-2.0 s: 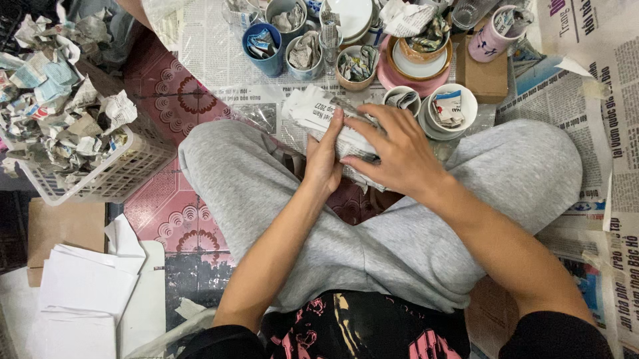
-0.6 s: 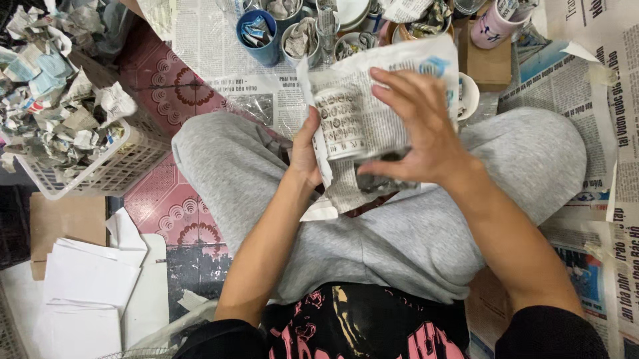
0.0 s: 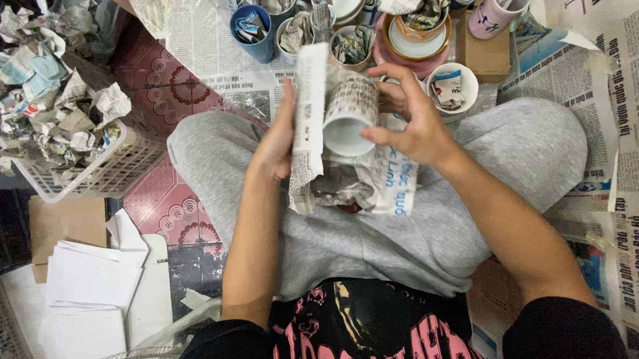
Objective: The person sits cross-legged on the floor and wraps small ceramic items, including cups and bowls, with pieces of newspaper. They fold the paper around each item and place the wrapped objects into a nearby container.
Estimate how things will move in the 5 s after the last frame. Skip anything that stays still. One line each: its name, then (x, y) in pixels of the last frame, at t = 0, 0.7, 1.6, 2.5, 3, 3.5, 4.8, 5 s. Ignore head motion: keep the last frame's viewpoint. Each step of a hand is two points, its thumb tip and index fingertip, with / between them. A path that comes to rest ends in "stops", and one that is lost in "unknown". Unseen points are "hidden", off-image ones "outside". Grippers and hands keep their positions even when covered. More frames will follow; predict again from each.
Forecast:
white ceramic cup with black lettering: (350, 118) (358, 100) (351, 96) (350, 88) stops
newspaper sheet with blue headline: (344, 165) (325, 113) (285, 116) (278, 107) (325, 107) (334, 91) (337, 103) (340, 113)
left hand: (287, 84)/(326, 97) (288, 88)/(328, 88) (272, 95)/(269, 85) (251, 85)/(256, 70) (316, 119)/(306, 87) (311, 116)/(304, 91) (303, 101)/(299, 91) (302, 102)/(299, 92)
right hand: (363, 135)/(373, 72) (375, 95)/(363, 85) (369, 96)/(373, 91) (359, 108)/(363, 73) (350, 114)/(352, 101) (361, 110)/(361, 108) (372, 98)/(371, 79) (373, 100)/(370, 82)

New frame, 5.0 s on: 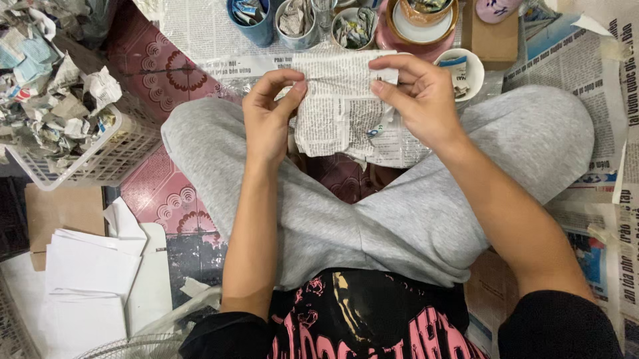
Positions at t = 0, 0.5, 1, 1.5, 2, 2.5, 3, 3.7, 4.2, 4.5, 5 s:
newspaper sheet with blue headline: (341, 102) (361, 121) (376, 166) (374, 169) (358, 121) (343, 100) (348, 100) (360, 100) (357, 103) (353, 105) (362, 133)
left hand: (301, 90)/(299, 79) (332, 153)/(345, 112) (335, 141)/(336, 111) (328, 145)/(322, 125) (335, 120)/(335, 94) (319, 110)/(303, 66) (320, 105)/(312, 98) (342, 131)/(339, 81) (340, 133)/(331, 71) (328, 120)/(332, 101) (347, 154)/(356, 140)
right hand: (376, 88)/(373, 68) (366, 110)/(371, 67) (372, 137)/(369, 127) (374, 123)/(371, 115) (388, 74)/(418, 26) (374, 111)/(384, 36) (385, 103)/(390, 85) (389, 74)/(403, 35) (367, 125)/(367, 70) (369, 113)/(370, 93) (371, 124)/(369, 111)

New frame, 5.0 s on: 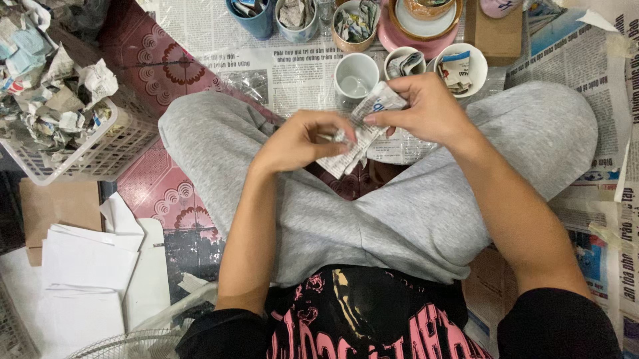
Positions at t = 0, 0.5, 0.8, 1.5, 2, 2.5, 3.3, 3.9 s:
white ceramic cup with black lettering: (355, 79) (355, 79) (355, 79) (355, 79) (355, 79) (355, 79) (347, 81) (342, 81)
newspaper sheet with blue headline: (361, 130) (359, 122) (348, 117) (349, 109) (356, 117) (357, 85) (352, 78) (353, 77)
left hand: (346, 151)/(356, 136) (318, 82)/(355, 107) (345, 108)/(348, 116) (337, 125)/(335, 92) (339, 135)/(349, 109) (339, 95)/(340, 74) (350, 111)/(344, 70) (349, 118)/(335, 65)
right hand: (371, 121)/(369, 107) (371, 117)/(358, 113) (368, 127)/(353, 125) (368, 122)/(360, 100) (377, 109)/(364, 100) (376, 88)/(374, 67) (360, 116)/(359, 79) (367, 105)/(354, 92)

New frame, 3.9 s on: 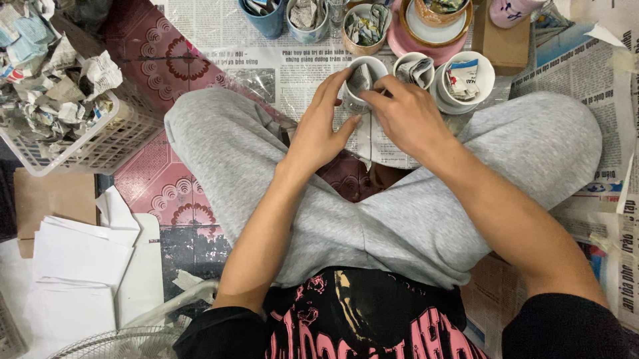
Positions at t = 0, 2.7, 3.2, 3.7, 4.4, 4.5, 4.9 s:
newspaper piece with red lettering: hidden hidden outside outside (364, 48) (369, 72) (354, 99)
left hand: (357, 120)/(346, 66) outside outside outside (347, 24)/(370, 21) (340, 31)/(380, 41) (325, 53)/(376, 68)

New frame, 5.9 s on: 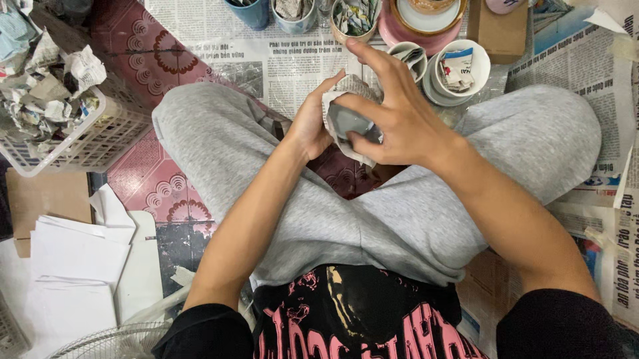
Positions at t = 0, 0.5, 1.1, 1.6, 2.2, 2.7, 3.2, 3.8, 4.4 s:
small blue and white teacup: (349, 120) (339, 104) (332, 99) (360, 134) (357, 108) (354, 86) (346, 81) (331, 64) (338, 71)
newspaper piece with red lettering: (347, 95) (343, 110) (347, 113) (354, 117) (358, 156) (311, 130) (316, 133) (322, 146) (319, 156)
left hand: (337, 73)/(363, 81) (321, 65)/(351, 70) (314, 63)/(342, 66) (346, 79)/(378, 92) (359, 108)/(368, 118) (328, 61)/(363, 67) (328, 54)/(354, 64) (309, 51)/(317, 48) (327, 59)/(315, 41)
right hand: (353, 135)/(343, 105) (349, 135)/(365, 95) (376, 101)/(373, 78) (411, 61)/(412, 51) (349, 96)/(343, 84) (322, 168)/(311, 161) (333, 161)/(321, 158) (346, 155)/(327, 154) (351, 151)/(342, 149)

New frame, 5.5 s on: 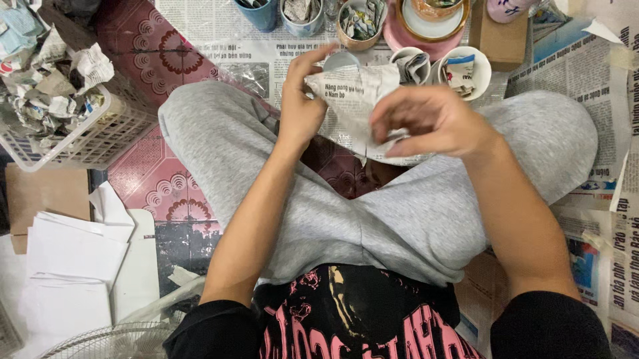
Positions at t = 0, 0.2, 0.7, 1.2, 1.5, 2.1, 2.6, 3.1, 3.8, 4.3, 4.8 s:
newspaper piece with red lettering: (354, 100) (347, 108) (363, 110) (357, 119) (362, 106) (369, 100) (375, 106) (352, 95) (353, 89) (369, 98) (370, 95)
left hand: (331, 93)/(333, 56) (328, 91)/(297, 37) (326, 64)/(341, 75) (343, 102)/(356, 69) (350, 100)/(353, 56) (361, 102)/(365, 60) (361, 115)/(367, 101) (324, 67)/(358, 63) (352, 95)/(350, 70) (363, 105)/(356, 70) (352, 95)/(352, 76)
right hand: (392, 151)/(372, 118) (382, 170)/(359, 155) (383, 183)/(364, 183) (387, 183)/(369, 180) (385, 127)/(374, 108) (395, 84)/(402, 71) (385, 85)/(397, 56) (370, 118)/(365, 110) (365, 106)/(376, 64) (371, 108)/(369, 84) (380, 85)/(379, 69)

